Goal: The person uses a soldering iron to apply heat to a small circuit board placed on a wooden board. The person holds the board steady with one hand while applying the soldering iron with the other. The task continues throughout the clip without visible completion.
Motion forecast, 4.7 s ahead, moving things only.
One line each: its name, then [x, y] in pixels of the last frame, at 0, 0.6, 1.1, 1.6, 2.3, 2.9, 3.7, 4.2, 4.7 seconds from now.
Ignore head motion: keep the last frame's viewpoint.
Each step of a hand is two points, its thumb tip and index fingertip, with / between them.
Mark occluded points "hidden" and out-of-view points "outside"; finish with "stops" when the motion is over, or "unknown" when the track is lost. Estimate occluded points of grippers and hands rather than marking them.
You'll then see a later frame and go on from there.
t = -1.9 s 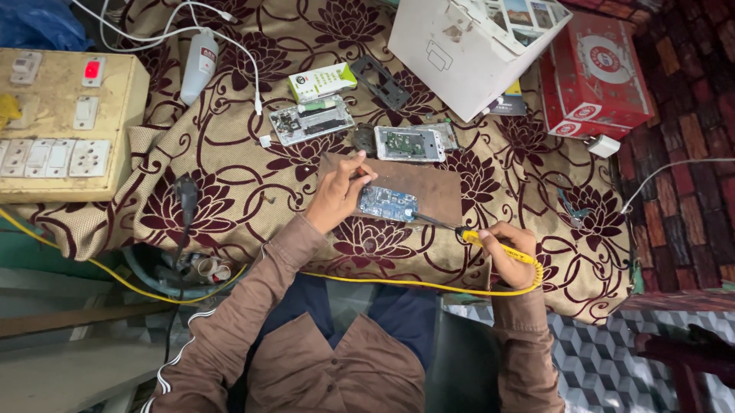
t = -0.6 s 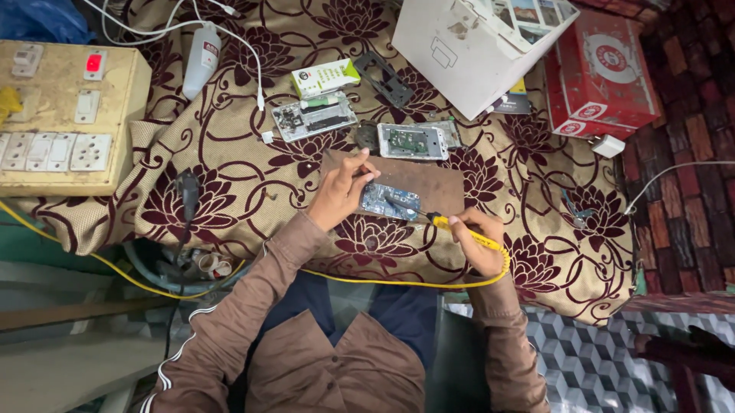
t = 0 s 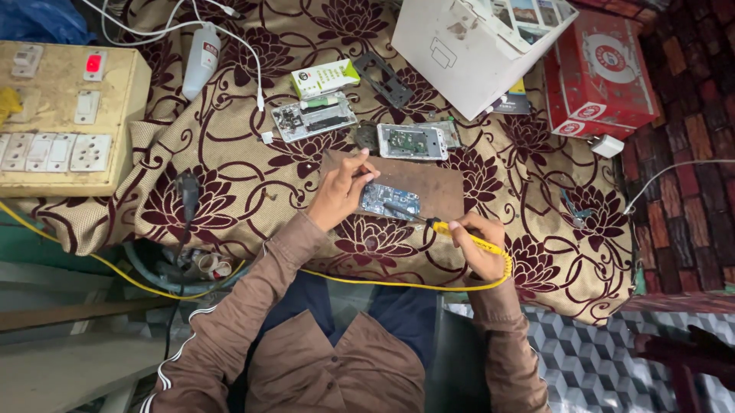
yellow soldering iron: [441, 227] [442, 225] [439, 224] [441, 226] [474, 230] stops
right hand: [453, 226]/[454, 235] [455, 223]/[454, 233] [452, 224]/[452, 233] [453, 226]/[454, 235] [488, 226]/[489, 238] stops

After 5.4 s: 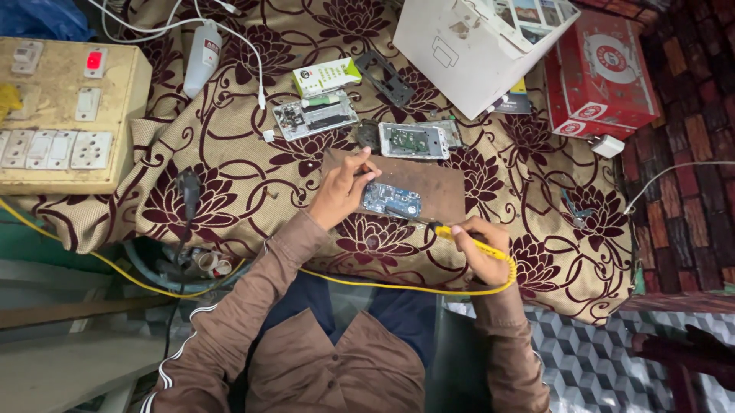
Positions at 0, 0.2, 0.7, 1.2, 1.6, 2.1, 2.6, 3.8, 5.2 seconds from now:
yellow soldering iron: [443, 232] [434, 231] [425, 232] [424, 231] [422, 232] [425, 229] [421, 232] [427, 229] [465, 230]
right hand: [456, 232]/[454, 237] [446, 231]/[443, 235] [436, 232]/[433, 236] [434, 234]/[434, 237] [433, 234]/[433, 234] [438, 230]/[435, 230] [432, 232]/[433, 236] [438, 229]/[436, 231] [479, 229]/[478, 235]

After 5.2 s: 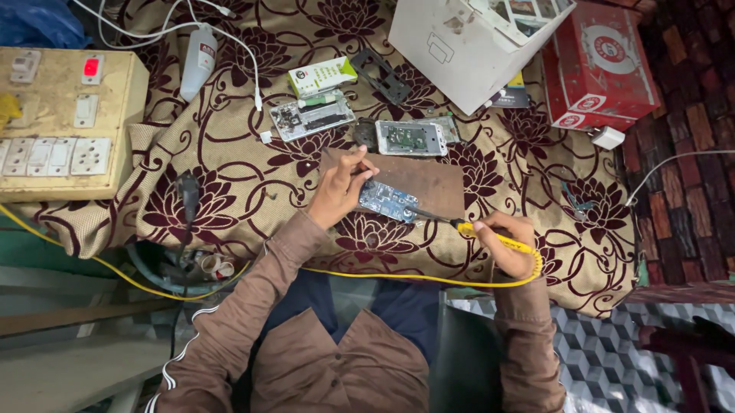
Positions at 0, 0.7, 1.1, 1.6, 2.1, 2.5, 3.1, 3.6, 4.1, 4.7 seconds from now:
yellow soldering iron: [465, 228] [466, 230] [470, 231] [428, 210] [418, 209] stops
right hand: [478, 227]/[477, 233] [479, 228]/[482, 238] [482, 229]/[485, 237] [438, 208]/[439, 215] [430, 208]/[429, 213] [431, 207]/[431, 215] stops

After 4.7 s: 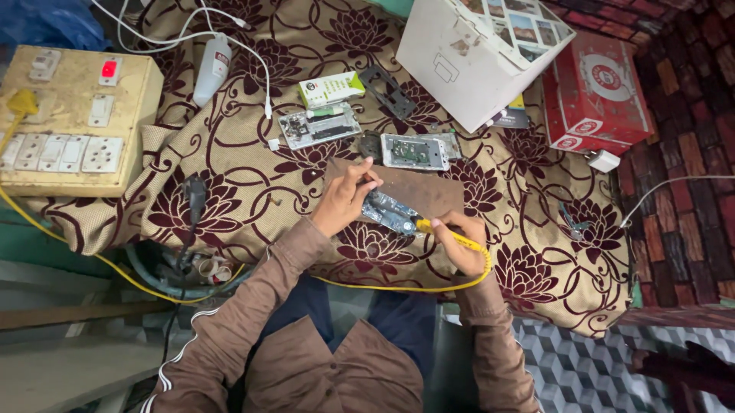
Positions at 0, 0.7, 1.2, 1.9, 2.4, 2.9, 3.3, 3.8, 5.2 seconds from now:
yellow soldering iron: [424, 225] [421, 224] [422, 223] [457, 248] [464, 245] [464, 242] [466, 241] [466, 249] [441, 220]
left hand: [372, 184]/[371, 158] [372, 185]/[370, 157] [371, 184]/[371, 158] [370, 180]/[366, 156] [368, 187]/[369, 162] [375, 196]/[376, 173] stops
right hand: [434, 222]/[434, 230] [432, 223]/[431, 228] [433, 223]/[433, 229] [467, 248]/[468, 256] [476, 245]/[475, 252] [475, 242]/[475, 247] [477, 241]/[477, 246] [479, 249]/[479, 257] [452, 218]/[452, 229]

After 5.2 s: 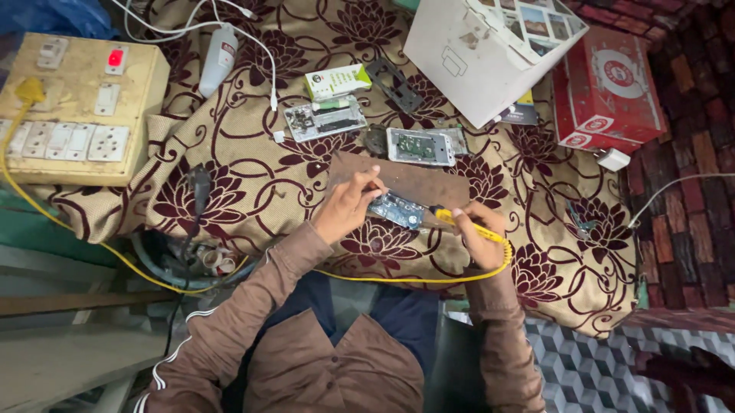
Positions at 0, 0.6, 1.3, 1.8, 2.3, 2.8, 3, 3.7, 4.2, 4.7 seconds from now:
yellow soldering iron: [444, 216] [439, 213] [437, 214] [436, 216] [434, 215] [440, 212] [456, 213] [469, 246] [474, 238] [466, 216]
thin metal tweezers: [355, 176] [355, 174] [356, 173] [354, 174] [356, 174] [356, 172] [356, 173] [361, 154] [355, 164] [358, 173]
left hand: [374, 192]/[377, 168] [373, 191]/[377, 166] [375, 192]/[377, 168] [375, 192]/[377, 168] [372, 191]/[377, 165] [374, 191]/[377, 166] [375, 191]/[378, 168] [376, 162]/[374, 138] [373, 174]/[373, 150] [372, 188]/[373, 165]
right hand: [457, 214]/[456, 225] [451, 211]/[451, 223] [448, 212]/[448, 224] [447, 214]/[445, 224] [446, 213]/[446, 224] [452, 213]/[450, 221] [468, 213]/[466, 222] [482, 244]/[484, 254] [486, 236]/[485, 247] [478, 216]/[476, 228]

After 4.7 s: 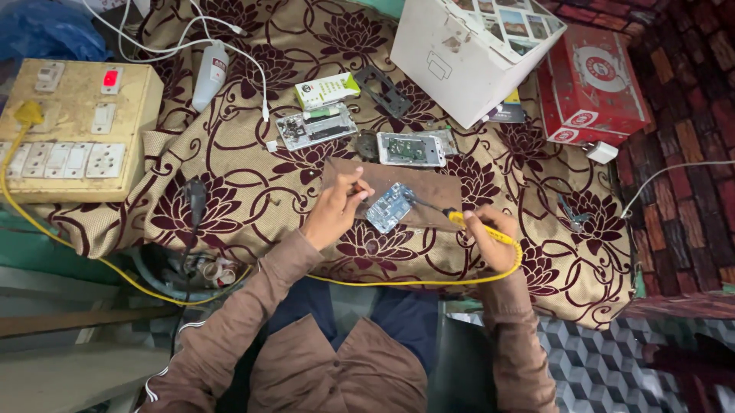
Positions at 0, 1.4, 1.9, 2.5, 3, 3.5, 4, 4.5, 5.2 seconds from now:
yellow soldering iron: [456, 217] [462, 233] [469, 223] [455, 202] [459, 231] [459, 235] [430, 233] stops
small blue circuit board: [390, 208] [400, 195] [397, 186] [395, 190] [396, 212] stops
thin metal tweezers: [347, 180] [350, 168] [348, 176] [346, 175] [348, 195] stops
left hand: [362, 194]/[361, 172] [366, 175]/[363, 152] [364, 186]/[359, 162] [365, 185]/[360, 163] [362, 204]/[358, 180] [357, 211]/[353, 190] stops
right hand: [467, 215]/[466, 227] [474, 233]/[473, 242] [480, 223]/[478, 232] [464, 199]/[462, 210] [469, 230]/[468, 240] [471, 236]/[469, 243] [441, 232]/[441, 243] stops

